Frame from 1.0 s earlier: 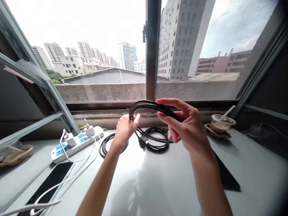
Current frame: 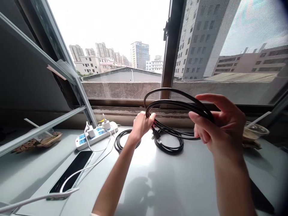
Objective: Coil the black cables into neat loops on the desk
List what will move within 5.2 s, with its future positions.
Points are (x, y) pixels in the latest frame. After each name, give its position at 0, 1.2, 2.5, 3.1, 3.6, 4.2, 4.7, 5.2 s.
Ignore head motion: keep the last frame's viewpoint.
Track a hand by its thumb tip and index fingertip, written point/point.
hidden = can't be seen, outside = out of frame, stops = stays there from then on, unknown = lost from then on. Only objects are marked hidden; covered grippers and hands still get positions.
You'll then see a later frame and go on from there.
black coiled cable: (176, 114) (176, 103) (172, 117) (168, 122) (168, 126) (171, 128) (170, 134) (169, 136)
left hand: (153, 116)/(154, 124) (160, 104)/(160, 115) (146, 97)/(156, 114) (163, 103)/(158, 113) (163, 105)/(149, 119) (165, 128)/(160, 120) (160, 132)/(158, 124) (159, 132)/(160, 126)
right hand: (189, 113)/(194, 99) (190, 101)/(190, 96) (182, 102)/(179, 96) (175, 107)/(170, 103) (167, 116)/(165, 105) (172, 114)/(171, 111) (173, 126)/(170, 121) (171, 127)/(168, 124)

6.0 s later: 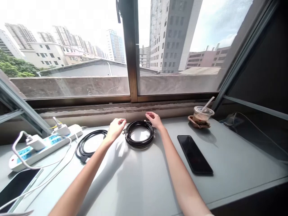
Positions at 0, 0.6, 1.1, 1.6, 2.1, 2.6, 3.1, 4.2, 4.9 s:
black coiled cable: (92, 145) (94, 145) (97, 145) (97, 145) (98, 145) (101, 145) (103, 143) (106, 147) (108, 146)
left hand: (125, 122)/(126, 121) (110, 143)/(108, 144) (118, 146)/(114, 144) unknown
right hand: (146, 115)/(146, 114) (153, 118)/(153, 121) (152, 120)/(152, 123) (152, 120)/(152, 123) (152, 119)/(152, 122) (152, 119)/(152, 123) (152, 119)/(153, 122) (158, 128)/(157, 127) (158, 130)/(155, 127)

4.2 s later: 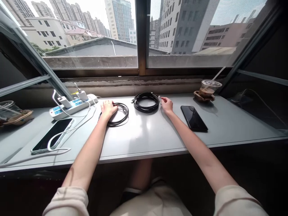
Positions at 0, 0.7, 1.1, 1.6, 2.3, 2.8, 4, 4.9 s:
black coiled cable: (116, 114) (118, 114) (112, 103) (114, 104) (117, 104) (116, 105) hidden (129, 72)
left hand: (116, 106)/(114, 104) (115, 107)/(112, 107) (105, 100)/(107, 102) unknown
right hand: (162, 99)/(161, 99) (162, 100)/(159, 99) (161, 100)/(160, 99) (161, 101)/(160, 99) (161, 102)/(158, 100) (160, 104)/(160, 102) (160, 105)/(159, 103) (136, 45)/(127, 44)

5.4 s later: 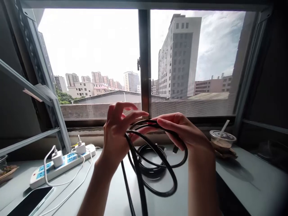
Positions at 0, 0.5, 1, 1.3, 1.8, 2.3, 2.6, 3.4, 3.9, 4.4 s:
black coiled cable: (153, 153) (144, 131) (148, 145) (170, 155) (137, 148) (139, 153) (140, 148) (150, 142) (147, 140) (150, 134)
left hand: (149, 125)/(149, 117) (108, 120)/(108, 122) (129, 139)/(130, 131) (149, 168)/(148, 165) (133, 126)/(126, 126) (133, 131)/(126, 112) (134, 129)/(127, 107) (136, 121)/(140, 122) (144, 124)/(139, 135) (148, 123)/(134, 134)
right hand: (156, 121)/(153, 133) (238, 102)/(233, 101) (228, 93)/(212, 97) (261, 89)/(226, 85) (154, 119)/(161, 110) (147, 128)/(148, 135) (148, 118)/(151, 128) (144, 132)/(141, 127) (147, 124)/(143, 116) (156, 115)/(150, 109)

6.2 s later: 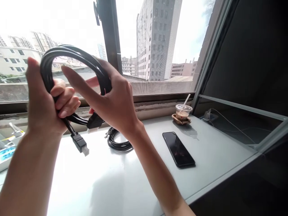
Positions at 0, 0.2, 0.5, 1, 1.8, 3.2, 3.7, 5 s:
black coiled cable: (76, 86) (82, 91) (102, 103) (121, 125) (122, 132) stops
left hand: (33, 62)/(53, 97) (51, 62)/(51, 97) (81, 77)/(77, 97) (111, 114)/(111, 119) (113, 123)/(114, 125) (99, 131)/(99, 135) stops
right hand: (67, 73)/(78, 53) (87, 69)/(86, 48) (108, 77)/(107, 73) (119, 109)/(121, 114) (125, 122)/(126, 123) (136, 120)/(137, 121) (137, 123)/(139, 124) (139, 125)/(142, 126)

